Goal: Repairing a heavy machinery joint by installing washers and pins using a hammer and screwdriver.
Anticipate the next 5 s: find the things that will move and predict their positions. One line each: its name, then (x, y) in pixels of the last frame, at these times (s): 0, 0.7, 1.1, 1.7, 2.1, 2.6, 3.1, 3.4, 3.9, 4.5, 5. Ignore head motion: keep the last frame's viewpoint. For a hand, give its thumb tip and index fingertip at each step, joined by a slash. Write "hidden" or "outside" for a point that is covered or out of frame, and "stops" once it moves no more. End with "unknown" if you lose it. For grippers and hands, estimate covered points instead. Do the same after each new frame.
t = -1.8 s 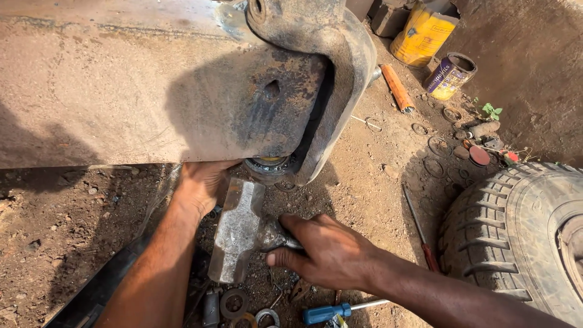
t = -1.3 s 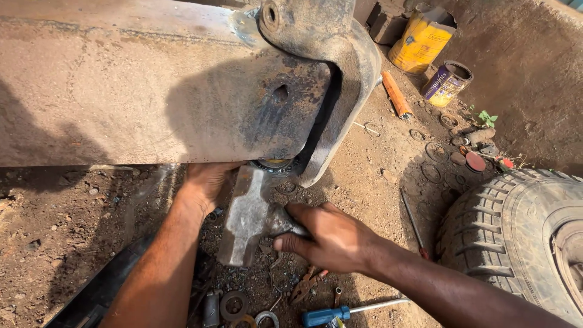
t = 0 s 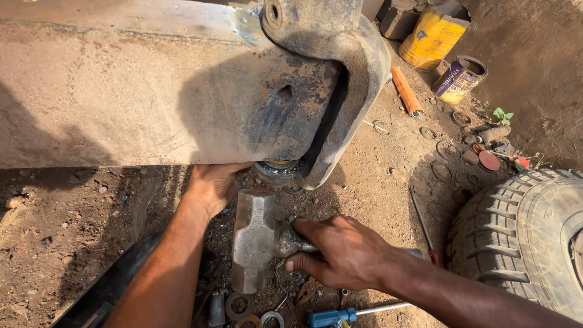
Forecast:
steel sledgehammer with metal handle: (266, 241) (274, 230) (277, 215) (307, 243) (316, 279) (328, 261) (334, 202) (332, 172) (325, 209) (323, 225) (331, 207)
left hand: (250, 163)/(244, 150) (249, 162)/(244, 146) (249, 163)/(245, 151) (254, 163)/(246, 142) (268, 177)/(268, 161) (278, 175)/(276, 145) (276, 177)/(272, 148) (265, 177)/(264, 153) (270, 182)/(269, 146) (271, 179)/(271, 149) (270, 179)/(261, 157)
right hand: (291, 258)/(299, 236) (296, 248)/(301, 231) (293, 240)/(297, 216) (325, 261)/(330, 250) (338, 297)/(347, 290) (344, 286)/(342, 283) (337, 226)/(340, 228) (330, 193)/(336, 195) (332, 239)/(334, 239) (334, 259)/(333, 253) (346, 251)/(344, 231)

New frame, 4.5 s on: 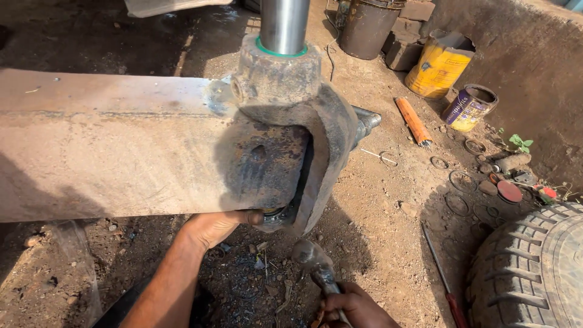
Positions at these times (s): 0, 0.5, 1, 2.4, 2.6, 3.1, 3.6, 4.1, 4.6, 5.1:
steel sledgehammer with metal handle: (318, 264) (322, 248) (349, 220) (366, 237) (385, 244) (353, 231) (360, 230) (364, 233) (405, 216) (486, 43)
left hand: (257, 221)/(261, 188) (257, 221)/(253, 195) (267, 217)/(264, 201) (263, 216)/(264, 200) (263, 222)/(261, 204) (271, 217)/(262, 196) (272, 224)/(270, 200) (272, 218)/(273, 198) (289, 215)/(275, 196) (288, 203)/(260, 190)
right hand: (327, 303)/(328, 295) (335, 297)/(336, 273) (363, 266)/(367, 248) (370, 282)/(374, 269) (386, 285)/(391, 282) (352, 277)/(362, 254) (360, 273)/(367, 258) (367, 276)/(374, 260) (428, 268)/(422, 241) (538, 92)/(521, 126)

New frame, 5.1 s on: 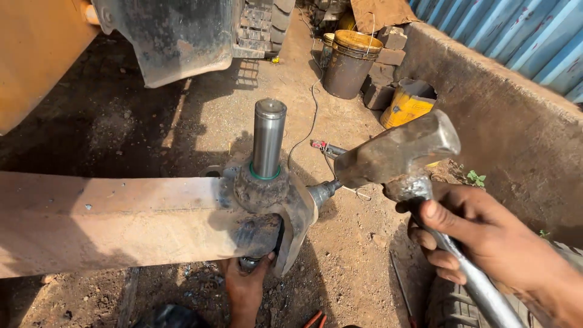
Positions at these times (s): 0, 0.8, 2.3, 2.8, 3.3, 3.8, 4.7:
steel sledgehammer with metal handle: (403, 166) outside (292, 68) (286, 68) (313, 51) (288, 71) (312, 29)
left hand: (274, 258)/(251, 246) (270, 258)/(246, 246) (268, 261)/(248, 243) (263, 266)/(252, 251) (245, 261)/(233, 253) (246, 260)/(222, 250) (245, 256)/(226, 250)
right hand: (431, 206)/(427, 223) (361, 39)/(375, 4) (352, 113)/(350, 100) (344, 117)/(352, 101) (370, 102)/(369, 85) (344, 120)/(349, 98) (368, 77)/(368, 55)

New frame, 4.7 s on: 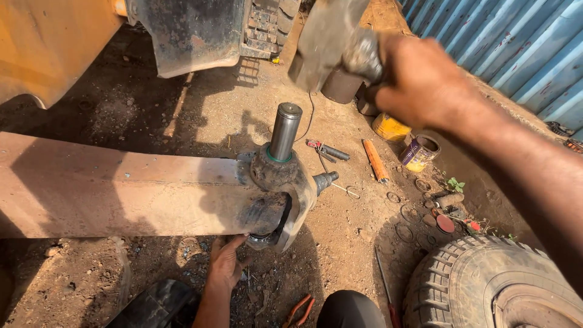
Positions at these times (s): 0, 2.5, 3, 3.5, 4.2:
steel sledgehammer with metal handle: (342, 46) hidden hidden (392, 289) (320, 78)
left hand: (251, 235)/(232, 229) (237, 248)/(232, 249) (273, 241)/(251, 234) (271, 253)/(265, 242) (265, 247)/(259, 230)

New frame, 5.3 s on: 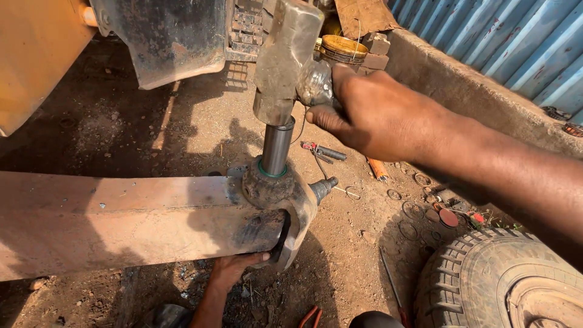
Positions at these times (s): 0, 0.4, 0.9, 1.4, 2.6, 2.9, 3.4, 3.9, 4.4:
steel sledgehammer with metal handle: (295, 71) (288, 80) (302, 79) (375, 250) outside outside outside outside outside
left hand: (267, 259)/(255, 246) (264, 258)/(246, 240) (243, 249)/(240, 252) (261, 271)/(251, 258) (249, 258)/(233, 245) (256, 262)/(264, 258) (237, 275)/(261, 240) (243, 274)/(270, 239) (250, 272)/(273, 242)
right hand: (315, 114)/(344, 99) (300, 122)/(329, 101) (306, 124)/(337, 105) (386, 286)/(388, 285) outside outside outside outside outside

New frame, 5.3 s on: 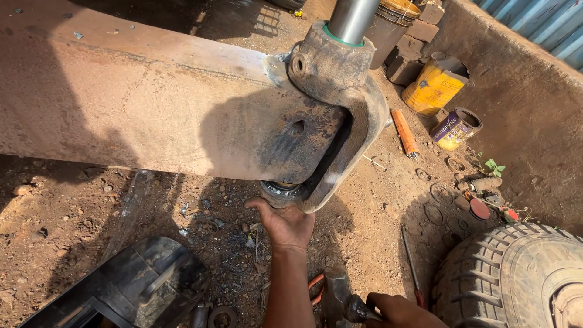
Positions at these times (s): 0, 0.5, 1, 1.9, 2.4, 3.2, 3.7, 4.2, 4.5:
steel sledgehammer with metal handle: (343, 301) (344, 299) (344, 300) (344, 293) (331, 298) (386, 238) outside outside outside
blue-handled screwdriver: hidden hidden hidden hidden outside (172, 310) (61, 327) (72, 300) outside
left hand: (245, 205)/(277, 172) (247, 202)/(273, 198) (243, 199)/(275, 184) (250, 176)/(259, 164) (293, 317)/(294, 314) (106, 234)/(112, 243) (3, 269)/(26, 270) (17, 250)/(43, 248) (6, 257)/(44, 240)
right hand: (368, 318)/(370, 309) (370, 317)/(374, 313) (370, 317)/(374, 310) (367, 308)/(371, 304) (342, 323)/(345, 325) (382, 304)/(371, 257) outside outside outside

